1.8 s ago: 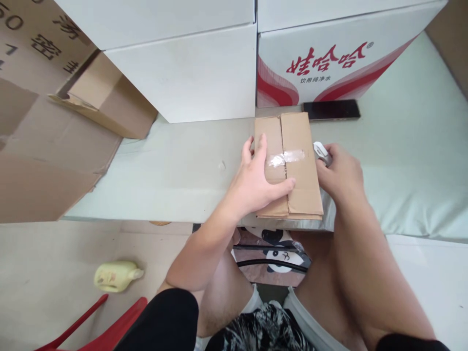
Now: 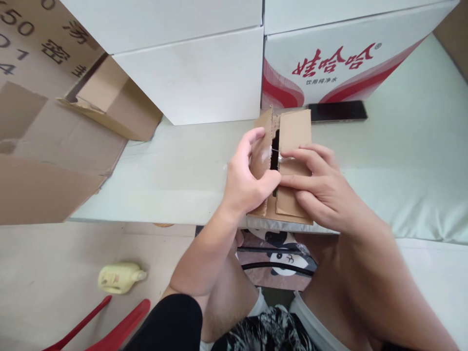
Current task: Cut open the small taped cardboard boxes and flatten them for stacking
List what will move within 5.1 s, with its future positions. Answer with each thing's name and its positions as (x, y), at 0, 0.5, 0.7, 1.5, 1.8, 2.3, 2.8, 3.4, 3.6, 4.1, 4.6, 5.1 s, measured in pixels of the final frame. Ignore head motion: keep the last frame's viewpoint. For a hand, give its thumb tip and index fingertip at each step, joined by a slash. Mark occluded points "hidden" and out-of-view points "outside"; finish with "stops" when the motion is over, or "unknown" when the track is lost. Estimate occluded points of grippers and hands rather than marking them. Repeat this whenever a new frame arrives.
small brown cardboard box: (282, 166) (282, 162) (287, 160) (289, 184) (293, 192) (296, 194) stops
left hand: (271, 170)/(266, 129) (258, 167)/(274, 154) (249, 160)/(259, 157) (242, 154)/(249, 152) (246, 178)/(255, 147) (246, 168)/(246, 120) (252, 174)/(257, 157) (251, 177)/(257, 157) (251, 178)/(256, 155) (251, 176)/(257, 153) (252, 176)/(257, 154) (252, 176)/(256, 150)
right hand: (298, 188)/(269, 183) (297, 184)/(279, 180) unknown

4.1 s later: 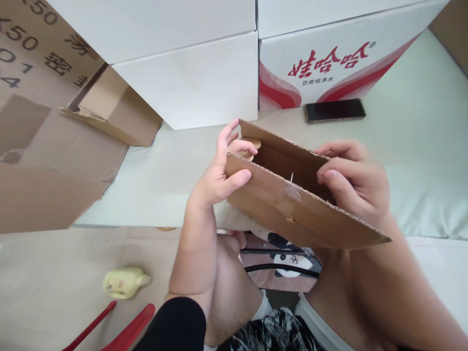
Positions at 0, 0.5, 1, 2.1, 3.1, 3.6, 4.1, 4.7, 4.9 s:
small brown cardboard box: (296, 194) (296, 193) (296, 193) (296, 193) (291, 191) (291, 172) (260, 102) (285, 128) (280, 132)
left hand: (250, 178)/(255, 156) (250, 179)/(255, 156) (251, 178)/(254, 152) (253, 174)/(254, 153) (258, 177)/(242, 154) (233, 153)/(213, 141) (174, 118)/(196, 121) (205, 130)/(213, 134) (206, 129)/(214, 137)
right hand: (322, 172)/(321, 191) (323, 170)/(321, 190) (323, 170)/(324, 191) (323, 170)/(325, 192) (338, 169)/(332, 189) (391, 154)/(379, 152) (316, 166)/(335, 130) (308, 167)/(362, 124) (319, 161)/(360, 127)

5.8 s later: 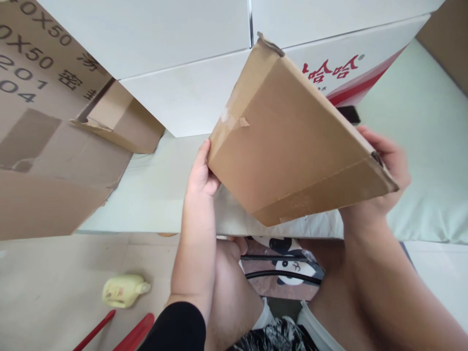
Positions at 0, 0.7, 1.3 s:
right hand: (351, 157)/(366, 135) (351, 157)/(375, 149) unknown

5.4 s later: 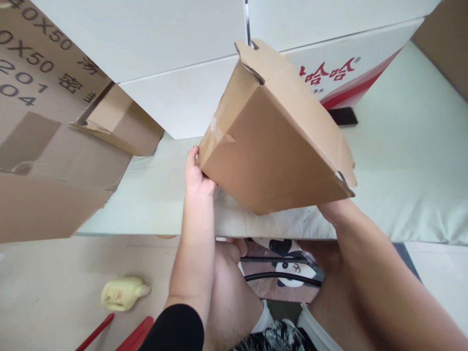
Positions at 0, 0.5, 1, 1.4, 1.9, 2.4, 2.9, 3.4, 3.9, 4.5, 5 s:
small brown cardboard box: (274, 137) (276, 144) (269, 156) (271, 158) (273, 155) (272, 146) (265, 141) (277, 148) (277, 138) (277, 127) (256, 138)
left hand: (197, 144)/(207, 143) (200, 144)/(208, 145) (194, 140)/(205, 142) (200, 142)/(207, 145) (202, 143)/(208, 147) (205, 145)/(210, 137) (206, 144)/(219, 143) (218, 144)/(229, 146) unknown

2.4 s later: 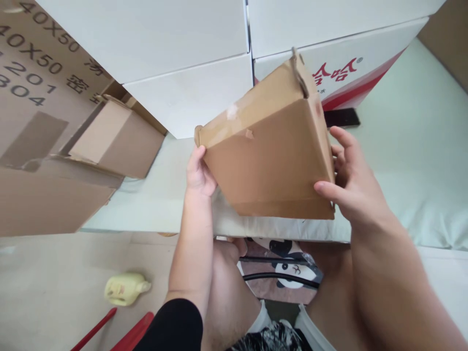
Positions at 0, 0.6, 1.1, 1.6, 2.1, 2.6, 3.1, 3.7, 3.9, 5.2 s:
small brown cardboard box: (271, 146) (264, 141) (275, 149) (276, 139) (276, 127) (255, 138) (261, 153) (260, 151) (258, 148) (275, 131)
left hand: (204, 145)/(210, 137) (206, 143)/(219, 143) (217, 144)/(229, 146) unknown
right hand: (307, 185)/(326, 130) (332, 158)/(327, 132) (328, 158)/(332, 143) (372, 152)/(355, 146) (271, 200)/(260, 191) (313, 166)/(312, 179) (310, 158)/(322, 145) (321, 155)/(328, 150) (324, 151)/(326, 157) (333, 150)/(326, 152)

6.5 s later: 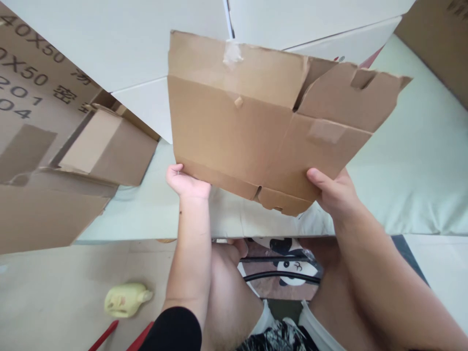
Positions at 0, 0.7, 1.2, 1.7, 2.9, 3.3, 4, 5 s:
small brown cardboard box: (272, 122) (269, 127) (257, 146) (231, 122) outside (445, 44) (396, 59) hidden
left hand: (183, 164)/(183, 153) (180, 154)/(184, 157) (185, 142)/(192, 150) (170, 145)/(180, 150) (289, 157)/(285, 154) (277, 156)/(275, 154) (248, 142)/(249, 141) (53, 216)/(64, 226)
right hand: (308, 168)/(308, 157) (305, 163)/(303, 156) (302, 160)/(304, 148) (311, 152)/(297, 155) (447, 101)/(430, 101) (403, 115)/(405, 100) (327, 148)/(323, 138) (97, 183)/(75, 169)

